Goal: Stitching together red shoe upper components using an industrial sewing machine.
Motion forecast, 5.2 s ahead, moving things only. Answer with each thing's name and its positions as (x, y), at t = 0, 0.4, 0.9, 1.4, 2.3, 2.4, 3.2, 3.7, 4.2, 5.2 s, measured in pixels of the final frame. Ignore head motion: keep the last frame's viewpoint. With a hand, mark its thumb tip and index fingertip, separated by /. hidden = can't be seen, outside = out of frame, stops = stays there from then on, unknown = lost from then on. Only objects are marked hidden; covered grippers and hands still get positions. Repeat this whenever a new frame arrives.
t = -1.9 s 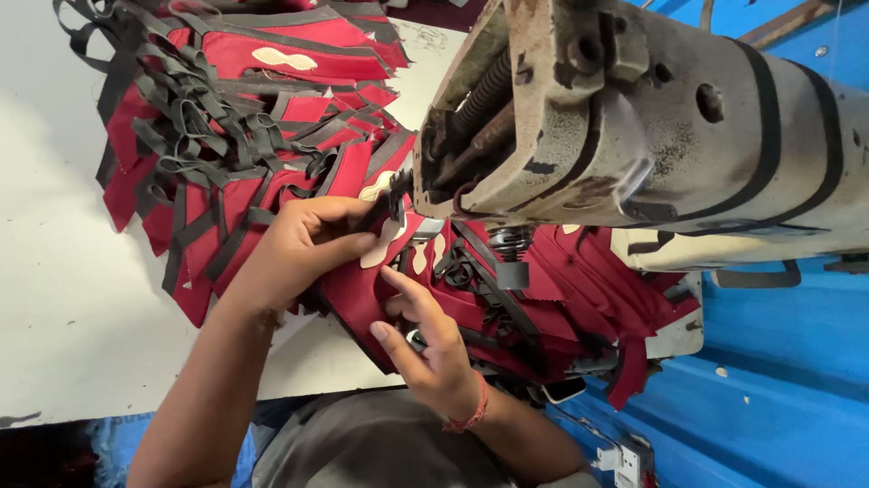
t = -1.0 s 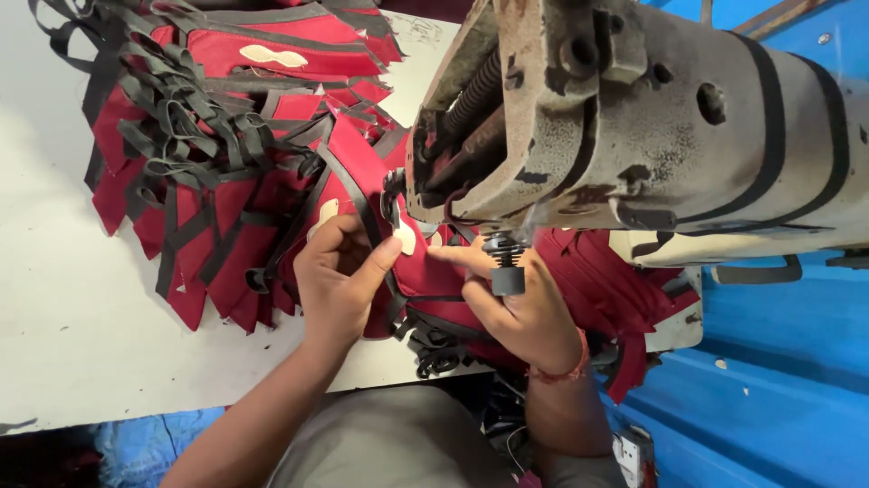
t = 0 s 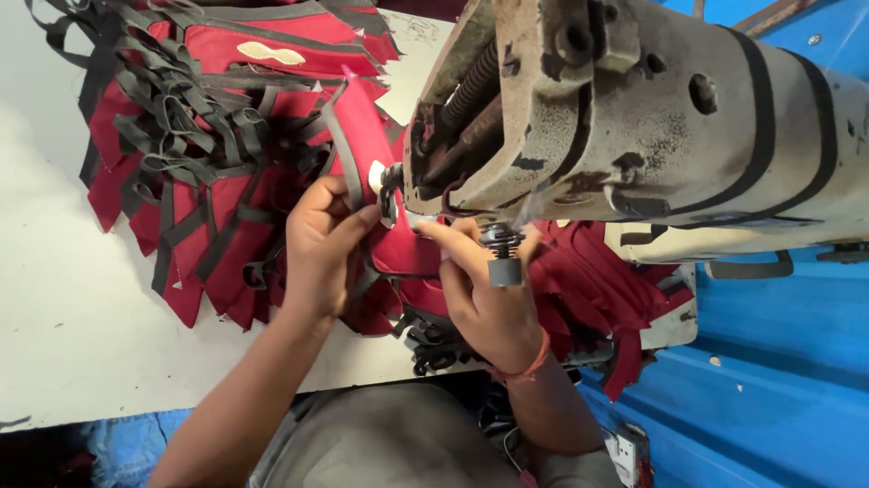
red shoe upper with cream patches: (387, 217) (371, 191) (352, 199) (361, 238) (369, 227) (369, 227) (374, 216) (374, 185) (373, 186) (373, 260)
left hand: (378, 211)/(376, 187) (370, 212)/(343, 193) (339, 208)/(329, 178) (316, 193)/(342, 211) (359, 234)/(369, 219) (364, 233)/(370, 216) (368, 206)/(380, 178) (371, 211)/(358, 200) (367, 201)/(349, 192) (380, 231)/(391, 188)
right hand: (443, 262)/(416, 230) (408, 271)/(428, 225) (416, 242)/(434, 221) (431, 236)/(431, 222) (366, 321)/(396, 258) (377, 320)/(403, 255) (371, 292)/(395, 232) (429, 265)/(418, 220) (442, 242)/(429, 219) (371, 320)/(362, 287)

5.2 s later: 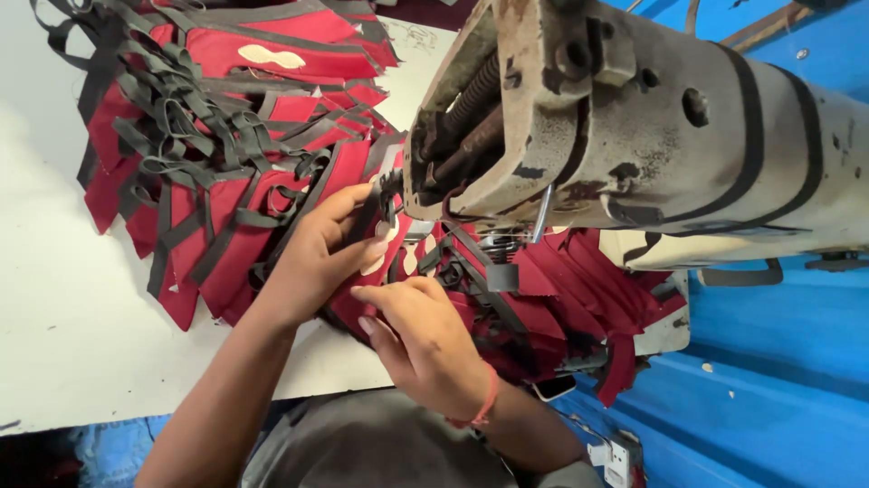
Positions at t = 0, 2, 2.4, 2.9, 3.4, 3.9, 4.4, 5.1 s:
red shoe upper with cream patches: (369, 268) (308, 215) (297, 218) stops
red shoe upper with cream patches: (424, 264) (424, 264) (433, 296) (441, 297) (431, 324) (389, 269) (364, 276) (380, 269)
left hand: (377, 238)/(387, 196) (304, 199)/(306, 165) (395, 304)/(407, 276) (406, 291)/(418, 281) (401, 340)/(400, 325) (374, 214)/(371, 222) (366, 249)/(373, 218) (363, 252)/(365, 225)
right hand: (366, 327)/(358, 294) outside (476, 255)/(493, 243) (487, 347)/(466, 324) (475, 382)/(453, 359) (428, 319)/(424, 284) (383, 329)/(385, 272) (419, 312)/(402, 259)

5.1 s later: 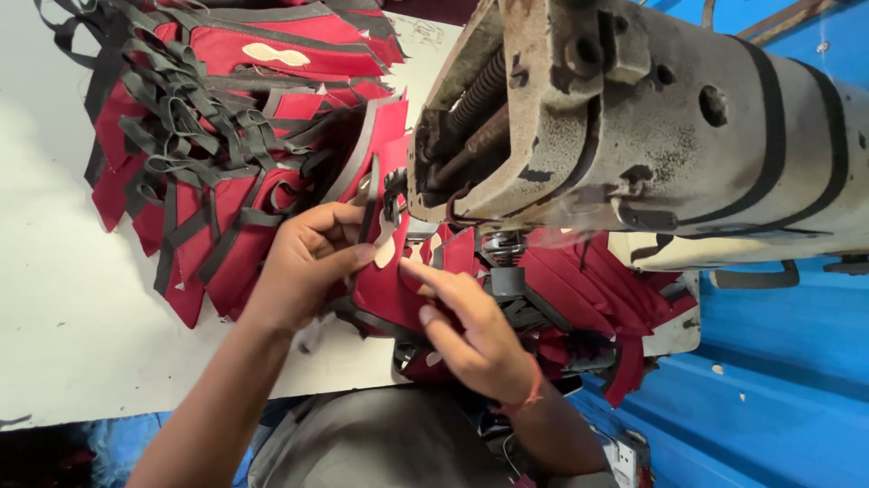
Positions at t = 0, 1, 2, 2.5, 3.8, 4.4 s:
red shoe upper with cream patches: (387, 271) (395, 235) (364, 194) (378, 259) (383, 244) (382, 200)
left hand: (370, 253)/(371, 225) (375, 219)/(375, 192) (318, 161)/(353, 150) (365, 253)/(372, 238) (378, 223)/(385, 199) (374, 217)/(367, 196)
right hand: (426, 313)/(409, 260) (444, 279)/(417, 244) (421, 262)/(437, 230) (377, 324)/(382, 290) (396, 295)/(406, 249) (424, 272)/(422, 231)

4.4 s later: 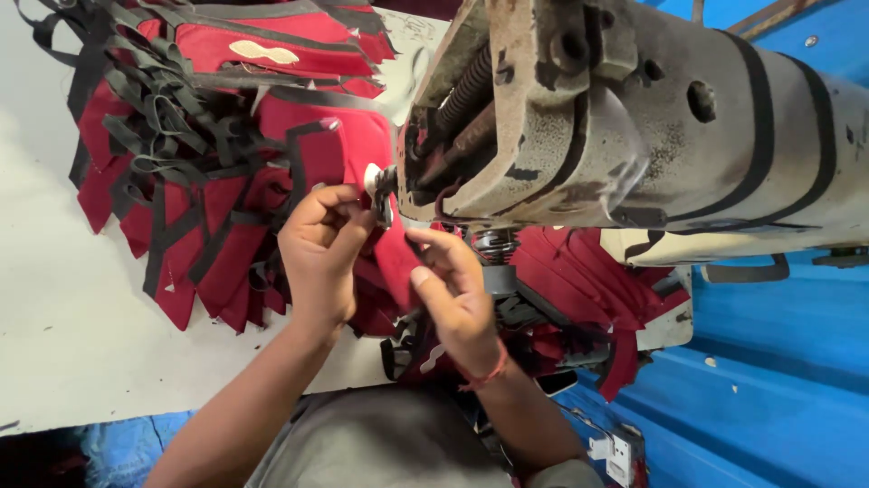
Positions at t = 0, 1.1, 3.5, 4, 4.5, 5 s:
red shoe upper with cream patches: (376, 201) (364, 234) (336, 237) (275, 199) (269, 231) (269, 231)
red shoe upper with cream patches: (440, 353) (440, 353) (440, 353) (440, 353) (440, 353) (424, 341)
left hand: (368, 217)/(361, 196) (334, 189)/(383, 170) (351, 204)/(373, 170) (276, 183)/(300, 173) (407, 319)/(385, 322) (396, 364)/(400, 344)
right hand: (419, 272)/(417, 231) (438, 223)/(428, 198) (807, 255)/(812, 252) unknown

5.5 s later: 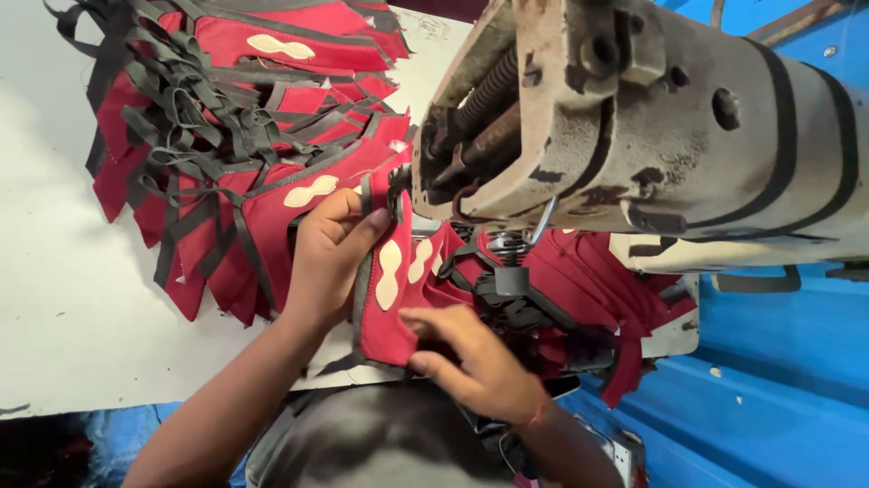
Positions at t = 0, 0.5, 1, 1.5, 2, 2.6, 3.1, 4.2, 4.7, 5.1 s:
red shoe upper with cream patches: (390, 291) (392, 279) (364, 282) (363, 280) (408, 248) (385, 255) (387, 209) (366, 200) (359, 193) (380, 241)
left hand: (380, 213)/(389, 207) (378, 193)/(392, 183) (372, 243)/(382, 225) (361, 242)/(378, 216) (392, 240)/(380, 222) (379, 209)/(396, 181) (374, 212)/(353, 199) (348, 217)/(329, 173) (309, 150)/(354, 159) (364, 240)/(366, 218)
right hand: (418, 364)/(407, 313) (422, 330)/(417, 289) (385, 326)/(383, 284) (389, 321)/(385, 276) (469, 272)/(440, 253) (418, 294)/(405, 249) (441, 272)/(436, 242) (436, 236)/(438, 199) (426, 253)/(442, 217) (397, 310)/(408, 274)

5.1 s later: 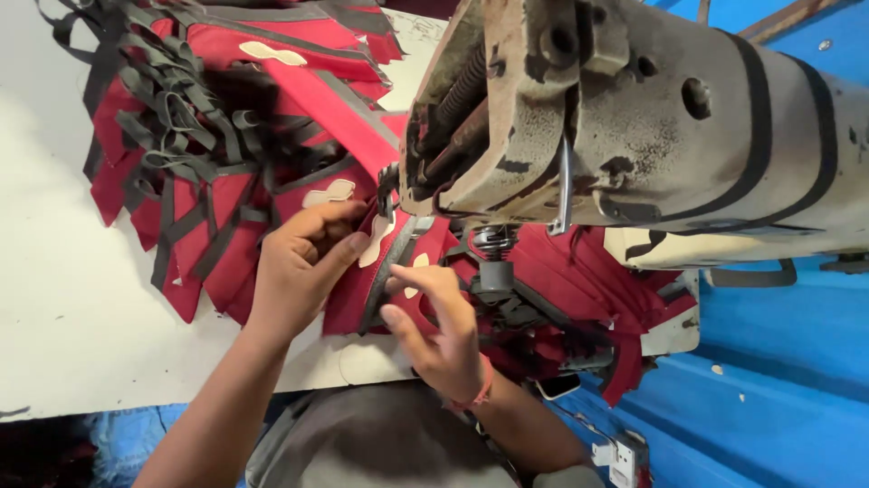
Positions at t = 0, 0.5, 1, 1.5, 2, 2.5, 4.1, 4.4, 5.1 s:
red shoe upper with cream patches: (373, 237) (372, 237) (389, 217) (371, 222) (370, 189) (369, 189) (375, 261) (376, 260) (398, 251)
left hand: (359, 237)/(361, 216) (358, 238)/(370, 208) (388, 238)/(380, 212) (370, 206)/(385, 179) (366, 210)/(351, 191) (364, 208)/(347, 198) (373, 222)/(385, 185) (378, 217)/(387, 173) (388, 226)/(375, 175)
right hand: (392, 306)/(402, 270) (365, 318)/(393, 259) (440, 286)/(427, 236) (373, 290)/(395, 236) (439, 253)/(418, 215) (443, 240)/(434, 225) unknown

